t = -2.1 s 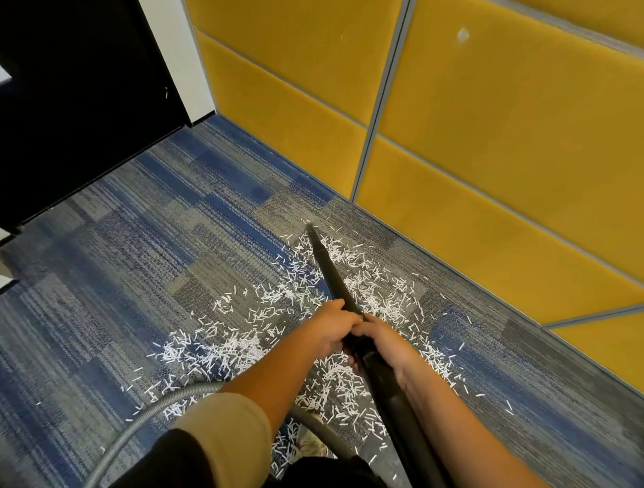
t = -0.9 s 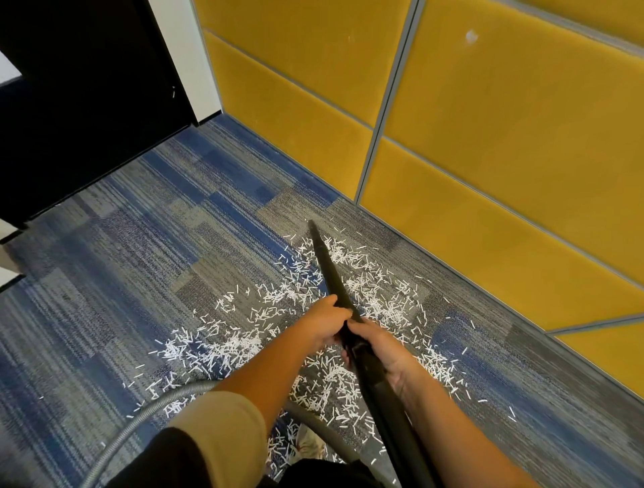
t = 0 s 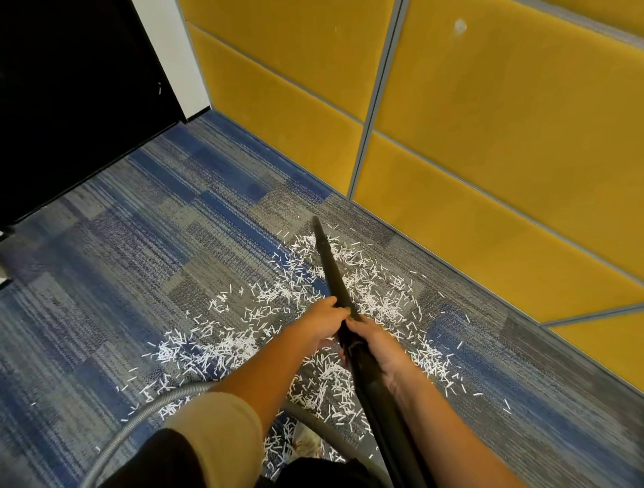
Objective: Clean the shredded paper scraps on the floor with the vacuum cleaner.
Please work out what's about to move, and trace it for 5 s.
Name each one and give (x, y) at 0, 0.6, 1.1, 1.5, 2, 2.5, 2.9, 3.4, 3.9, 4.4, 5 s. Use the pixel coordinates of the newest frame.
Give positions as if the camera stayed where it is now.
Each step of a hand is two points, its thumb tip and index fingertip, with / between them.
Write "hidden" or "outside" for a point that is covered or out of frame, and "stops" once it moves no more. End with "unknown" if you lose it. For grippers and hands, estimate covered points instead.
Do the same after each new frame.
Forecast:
black vacuum wand with gray hose: (358, 349) (330, 360) (323, 418) (311, 434) (355, 388) (404, 384) (417, 388) (425, 387) (409, 377) (436, 382) (403, 384)
left hand: (347, 310)/(345, 303) (324, 329)/(320, 324) (327, 372)/(315, 358) (310, 379)/(301, 362) (351, 344)/(340, 343) (397, 337)/(382, 321) (415, 341)/(401, 333) (424, 338)/(406, 320) (403, 330)/(391, 320) (433, 335)/(418, 324) (395, 338)/(383, 318)
right hand: (340, 325)/(338, 321) (315, 347)/(309, 342) (306, 399)/(302, 380) (287, 418)/(290, 395) (339, 373)/(333, 361) (389, 360)/(387, 348) (404, 363)/(401, 352) (411, 359)/(408, 345) (393, 353)/(389, 337) (421, 355)/(419, 341) (389, 363)/(387, 348)

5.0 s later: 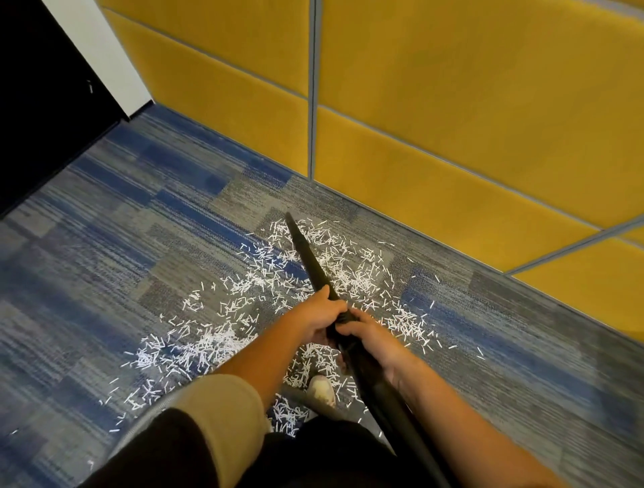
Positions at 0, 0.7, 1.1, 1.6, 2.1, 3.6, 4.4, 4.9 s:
black vacuum wand with gray hose: (352, 347) (340, 380) (356, 383) (353, 381) (366, 376) (358, 352) (340, 374) (346, 383)
left hand: (343, 306)/(334, 289) (336, 341)/(326, 316) (352, 341)/(341, 316) (350, 344)/(336, 319) (362, 338)/(348, 313) (350, 315)/(347, 307) (323, 330)/(311, 327) (330, 347)/(322, 351)
right hand: (334, 329)/(331, 316) (324, 370)/(317, 349) (339, 370)/(334, 347) (337, 367)/(332, 347) (349, 360)/(346, 339) (340, 339)/(336, 319) (321, 364)/(315, 340) (330, 372)/(325, 381)

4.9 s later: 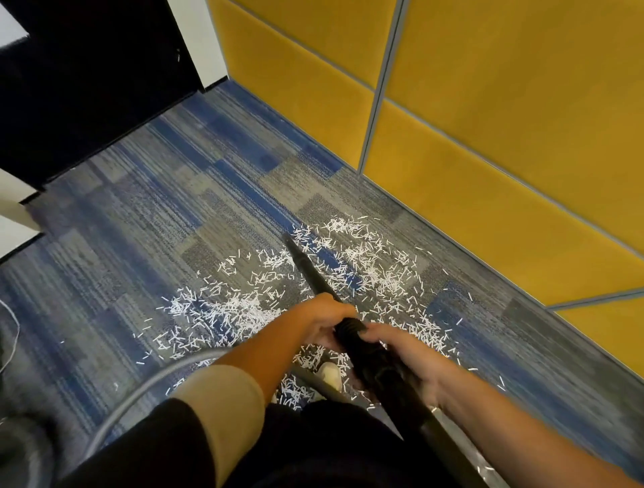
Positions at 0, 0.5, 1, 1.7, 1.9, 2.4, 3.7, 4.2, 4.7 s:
black vacuum wand with gray hose: (366, 354) (358, 343) (364, 350) (366, 350) (347, 347) (359, 334) (394, 340) (391, 343) (393, 353)
left hand: (356, 319)/(348, 321) (340, 298)/(334, 309) (348, 305)/(346, 294) (352, 302)/(356, 289) (331, 301)/(337, 288) (343, 286)/(350, 273) (389, 295)/(386, 277) (384, 296)/(383, 278) (388, 305)/(386, 285)
right hand: (354, 337)/(347, 347) (331, 316)/(326, 312) (336, 316)/(332, 317) (340, 311)/(338, 293) (321, 314)/(316, 297) (333, 299)/(331, 280) (377, 303)/(379, 286) (373, 306)/(374, 289) (376, 314)/(379, 297)

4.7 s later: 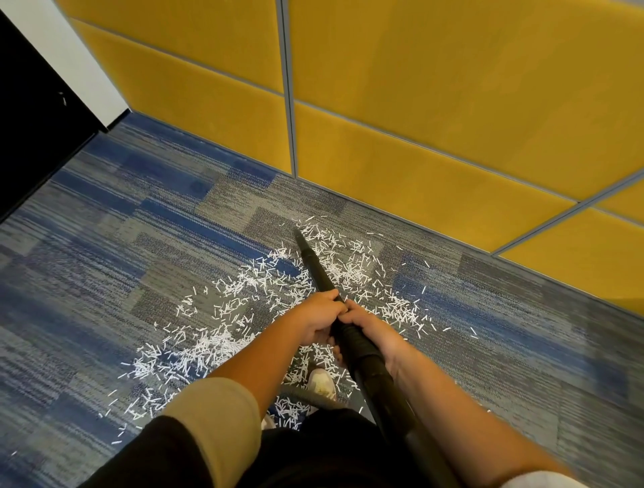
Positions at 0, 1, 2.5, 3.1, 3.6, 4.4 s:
black vacuum wand with gray hose: (361, 352) (354, 338) (381, 322) (395, 320) (378, 316) (386, 330)
left hand: (344, 307)/(339, 287) (335, 296)/(329, 278) (368, 280)/(364, 264) (383, 278)/(378, 264) (362, 274)/(356, 260) (373, 281)/(368, 265)
right hand: (335, 321)/(334, 301) (327, 303)/(322, 284) (358, 288)/(354, 272) (374, 286)/(372, 269) (354, 281)/(349, 265) (364, 291)/(360, 273)

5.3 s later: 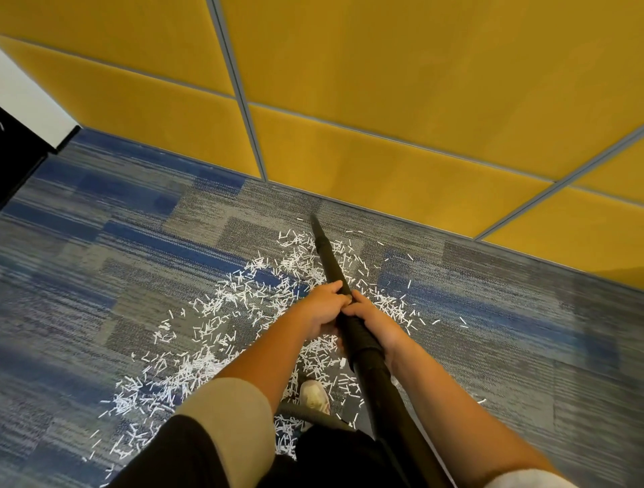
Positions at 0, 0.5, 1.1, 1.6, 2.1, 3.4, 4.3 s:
black vacuum wand with gray hose: (364, 347) (340, 352) (336, 398) (342, 422) (358, 418) (368, 417) (376, 408)
left hand: (346, 299)/(341, 281) (323, 305)/(317, 285) (315, 345)/(314, 320) (322, 365)/(329, 342) (340, 359)/(347, 337) (354, 359)/(360, 337) (361, 349)/(367, 328)
right hand: (338, 313)/(342, 288) (314, 319)/(315, 293) (304, 364)/(298, 341) (311, 386)/(307, 361) (329, 376)/(326, 351) (340, 371)/(337, 350) (351, 362)/(347, 337)

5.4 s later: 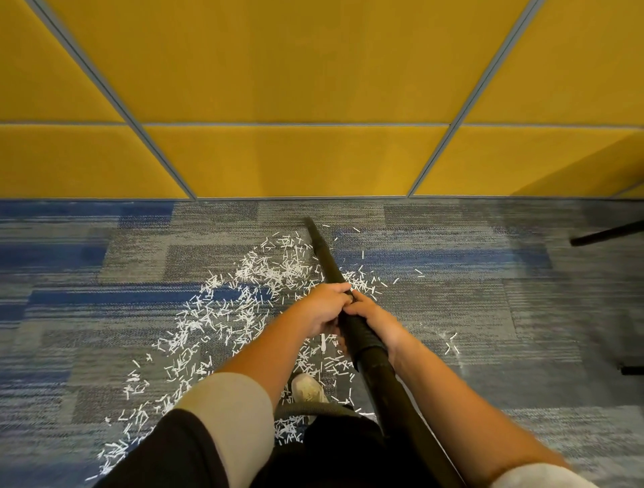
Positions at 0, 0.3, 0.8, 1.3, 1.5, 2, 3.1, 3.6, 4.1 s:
black vacuum wand with gray hose: (366, 348) (383, 354) (403, 374) (404, 383) (394, 386) (410, 418) (361, 394) (368, 385) (350, 379)
left hand: (348, 301)/(352, 285) (365, 307)/(370, 291) (390, 322)/(394, 303) (391, 326)/(394, 309) (379, 336)/(384, 315) (393, 356)/(395, 335) (336, 340)/(339, 319) (341, 333)/(344, 313) (318, 330)/(320, 310)
right hand: (340, 312)/(335, 292) (357, 319)/(349, 298) (380, 334)/(380, 309) (382, 340)/(380, 318) (371, 349)/(365, 327) (381, 372)/(377, 352) (328, 360)/(321, 344) (334, 351)/(329, 332) (311, 349)/(302, 331)

